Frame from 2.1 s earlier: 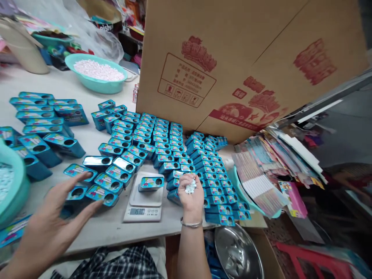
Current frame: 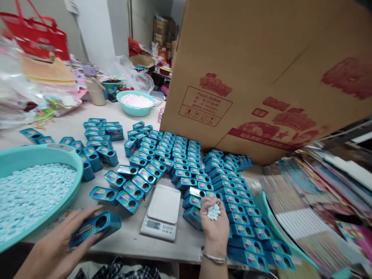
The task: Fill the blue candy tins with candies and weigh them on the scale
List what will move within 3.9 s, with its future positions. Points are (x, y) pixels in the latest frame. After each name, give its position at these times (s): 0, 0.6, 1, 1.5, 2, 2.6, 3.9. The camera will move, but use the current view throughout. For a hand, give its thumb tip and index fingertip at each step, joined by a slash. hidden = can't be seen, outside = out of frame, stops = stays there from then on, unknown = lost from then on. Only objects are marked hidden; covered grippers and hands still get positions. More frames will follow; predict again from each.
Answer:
blue candy tin: (94, 228) (169, 195) (169, 195) (169, 194) (173, 193) (173, 192) (179, 193)
right hand: (215, 200)/(219, 202) (232, 208)/(234, 213) (221, 197)/(225, 202) (212, 193)/(213, 197) (198, 175)/(192, 178) (196, 176)/(189, 180) (198, 180)/(194, 184)

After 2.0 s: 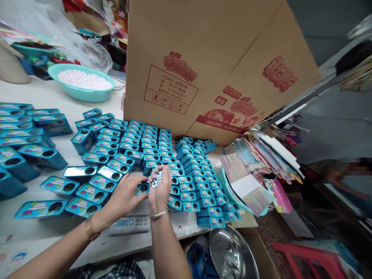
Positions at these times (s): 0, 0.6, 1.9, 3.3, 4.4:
left hand: (147, 192)/(149, 180) (147, 192)/(151, 181) (155, 188)/(160, 177) (152, 183)/(158, 179) (154, 181)/(155, 180)

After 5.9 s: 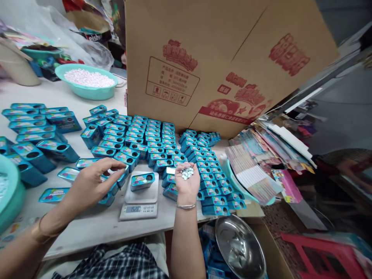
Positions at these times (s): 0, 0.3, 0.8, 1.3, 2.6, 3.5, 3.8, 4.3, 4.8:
blue candy tin: (142, 181) (142, 181) (147, 179) hidden (147, 181) (76, 138) (81, 138) (91, 141) (91, 141)
blue candy tin: (58, 150) (58, 150) (58, 150) (58, 150) (58, 150) (58, 150) (58, 150) (58, 150) (53, 142)
left hand: (124, 172)/(125, 168) (140, 177)/(142, 174) (151, 173)/(152, 173) (160, 176)/(162, 175) (154, 172)/(151, 173) (84, 133)/(78, 127) (90, 138)/(86, 133) (76, 133)/(74, 126) (44, 143)/(57, 137)
right hand: (193, 164)/(193, 166) (186, 162)/(187, 165) (182, 163)/(181, 166) (172, 160)/(171, 163) (182, 166)/(183, 169) (182, 170)/(187, 170) (187, 174)/(192, 173) stops

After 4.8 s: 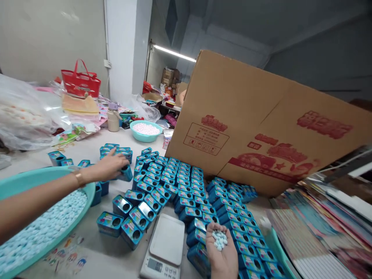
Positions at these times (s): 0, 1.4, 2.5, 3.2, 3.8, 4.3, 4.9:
blue candy tin: (124, 171) (179, 220) (182, 224) (179, 223) (179, 223) (178, 223) (182, 224)
left hand: (121, 171)/(128, 168) (151, 226)/(152, 203) (184, 230)/(187, 218) (175, 218)/(173, 200) (166, 221)/(165, 208) (178, 232)/(181, 216) (180, 223)/(186, 220)
right hand: (221, 228)/(226, 229) (213, 207)/(210, 212) (203, 204)/(197, 211) (215, 208)/(215, 216) (207, 205)/(204, 213) stops

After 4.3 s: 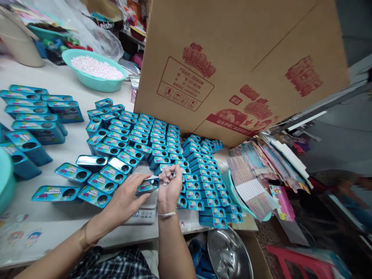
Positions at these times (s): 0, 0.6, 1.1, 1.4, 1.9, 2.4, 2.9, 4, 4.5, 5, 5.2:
blue candy tin: (148, 185) (153, 186) hidden hidden hidden (152, 188) (152, 186) (73, 143) stops
left hand: (148, 192)/(152, 177) (151, 184)/(157, 181) (167, 183)/(167, 182) (167, 178)/(165, 181) (165, 178)/(164, 173) (156, 173)/(155, 169) (156, 193)/(160, 176) (80, 142)/(78, 132) outside/(9, 118) unknown
right hand: (178, 165)/(172, 172) (180, 165)/(175, 172) (181, 167)/(174, 173) (181, 168)/(175, 173) (180, 168)/(175, 173) (197, 172)/(195, 176) (198, 175)/(196, 180) (106, 116)/(102, 120) (88, 116)/(84, 120) (127, 131)/(126, 136) (140, 144)/(139, 150)

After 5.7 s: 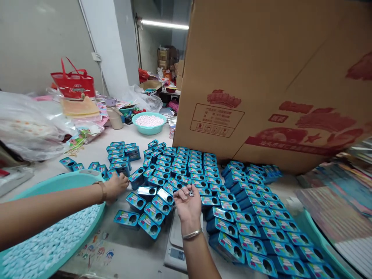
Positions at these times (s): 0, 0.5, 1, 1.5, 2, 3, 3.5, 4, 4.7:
blue candy tin: (121, 184) (122, 184) (124, 181) (139, 162) (195, 238) (196, 219) (196, 219) (196, 219) (202, 218)
blue candy tin: (112, 193) (113, 190) (114, 185) (128, 165) (188, 240) (180, 261) (160, 260) (132, 259) (132, 259)
left hand: (109, 204)/(127, 188) (124, 191)/(124, 185) (118, 185)/(129, 176) (132, 164)/(144, 159) (191, 236)/(201, 230) (166, 262)/(180, 252) unknown
right hand: (191, 184)/(191, 190) (201, 190)/(200, 196) (198, 189)/(197, 196) (214, 191)/(214, 199) (270, 224)/(272, 236) (257, 218)/(259, 227) (241, 208)/(238, 215) (234, 206)/(231, 213) (229, 206)/(225, 217)

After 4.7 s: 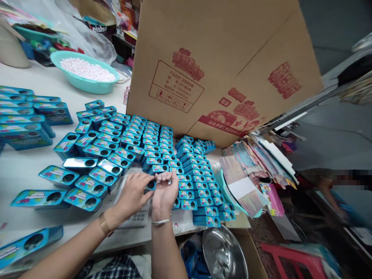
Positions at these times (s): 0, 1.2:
left hand: (151, 189)/(155, 179) (108, 189)/(111, 172)
right hand: (173, 171)/(169, 180) (206, 192)/(206, 202)

